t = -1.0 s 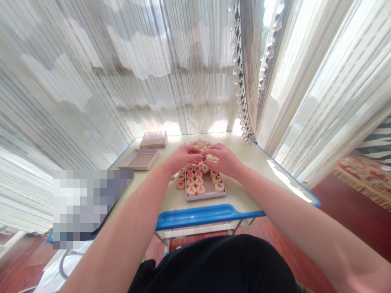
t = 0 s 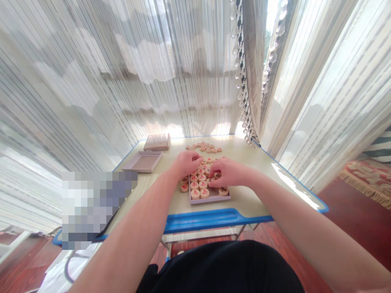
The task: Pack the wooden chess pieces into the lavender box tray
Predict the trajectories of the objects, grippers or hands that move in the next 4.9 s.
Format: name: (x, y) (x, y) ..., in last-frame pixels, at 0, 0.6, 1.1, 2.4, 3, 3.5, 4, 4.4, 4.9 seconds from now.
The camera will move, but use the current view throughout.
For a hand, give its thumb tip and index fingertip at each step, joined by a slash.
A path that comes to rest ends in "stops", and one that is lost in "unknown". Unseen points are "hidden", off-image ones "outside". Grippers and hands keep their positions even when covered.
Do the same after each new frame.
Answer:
left hand: (202, 159)/(199, 164) (203, 161)/(199, 166) (203, 162)/(200, 166) (196, 158)/(196, 158) (197, 156)/(198, 158) (189, 151)/(190, 155) (186, 163)/(185, 161) (182, 170)/(187, 167) (180, 176)/(186, 175)
right hand: (211, 185)/(212, 181) (211, 186)/(212, 182) (212, 184)/(212, 182) (226, 159)/(227, 159) (223, 160)/(221, 160) (222, 162)/(223, 161) (221, 162)/(223, 162) (224, 153)/(223, 151) (230, 164)/(224, 161)

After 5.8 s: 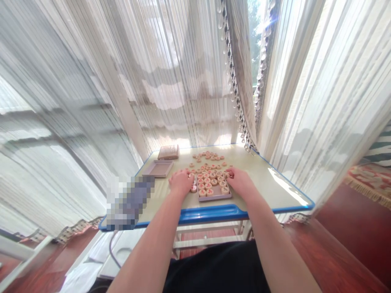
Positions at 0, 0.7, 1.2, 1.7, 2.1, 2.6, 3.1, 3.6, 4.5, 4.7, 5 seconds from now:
left hand: (192, 175)/(190, 174) (203, 171)/(202, 165) (210, 173)/(206, 167) (211, 175)/(209, 171) (211, 176)/(209, 173) (198, 176)/(202, 174) (198, 175)/(203, 177) (200, 177)/(205, 178) (203, 179)/(208, 182) stops
right hand: (230, 178)/(225, 172) (229, 174)/(229, 175) (215, 174)/(212, 169) (213, 174)/(210, 172) (213, 176)/(210, 173) (217, 179)/(213, 175) (217, 183)/(212, 181) (215, 181)/(212, 181) (228, 170)/(224, 169) (240, 173)/(234, 172) (230, 177)/(227, 178)

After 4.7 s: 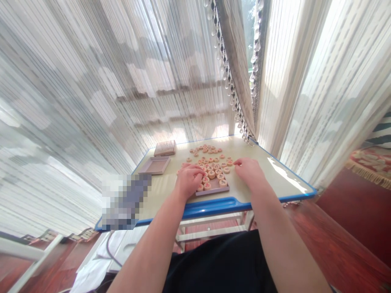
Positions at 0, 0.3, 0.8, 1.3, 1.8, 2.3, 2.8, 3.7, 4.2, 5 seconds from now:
round wooden chess piece: hidden hidden (223, 169) (214, 182) (214, 183) (214, 185) (214, 184) stops
left hand: (199, 173)/(206, 176) (200, 174)/(207, 177) (194, 172)/(201, 173) (196, 173)/(201, 174) (197, 174)/(202, 176) (195, 173)/(199, 177) (194, 173)/(198, 177) (189, 170)/(193, 176) (190, 170)/(194, 176) (180, 170)/(185, 165)
right hand: (238, 165)/(232, 164) (228, 170)/(225, 170) (224, 170)/(221, 166) (218, 185)/(213, 185) (217, 185)/(213, 186) (220, 185)/(216, 191) (217, 187)/(214, 191) (215, 185)/(212, 187) (218, 183)/(212, 185) (218, 180)/(212, 182)

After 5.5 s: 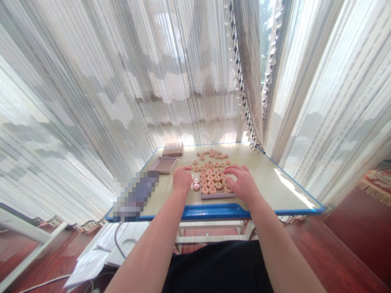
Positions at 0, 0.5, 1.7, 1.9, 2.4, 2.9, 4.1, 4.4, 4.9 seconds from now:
left hand: (186, 176)/(191, 171) (189, 180)/(193, 176) (196, 175)/(198, 174) (196, 175)/(196, 175) (202, 173)/(204, 170) (209, 176)/(212, 174) (209, 177)/(212, 173) (200, 175)/(206, 173) (194, 173)/(199, 173)
right hand: (229, 177)/(223, 175) (232, 174)/(227, 172) (227, 176)/(223, 175) (227, 176)/(223, 176) (219, 178)/(215, 172) (216, 180)/(212, 175) (214, 179)/(213, 175) (220, 180)/(220, 175) (219, 185)/(219, 180)

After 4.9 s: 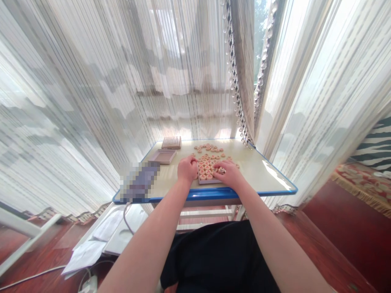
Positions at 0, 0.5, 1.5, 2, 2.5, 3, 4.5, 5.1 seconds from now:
left hand: (193, 163)/(197, 163) (193, 163)/(197, 164) (195, 164)/(199, 165) (201, 169)/(210, 171) stops

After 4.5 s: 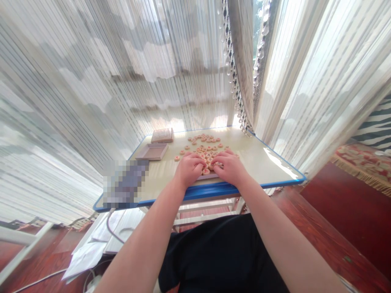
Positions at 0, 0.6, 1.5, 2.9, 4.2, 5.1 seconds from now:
left hand: (200, 164)/(207, 167) (197, 163)/(205, 166) (188, 161)/(195, 165) (179, 159)/(187, 156) (186, 168)/(190, 159) (179, 155)/(178, 155)
right hand: (215, 165)/(211, 166) (215, 165)/(211, 166) (216, 164)/(211, 167) (233, 160)/(231, 156) (232, 161)/(230, 157) (222, 148)/(219, 146)

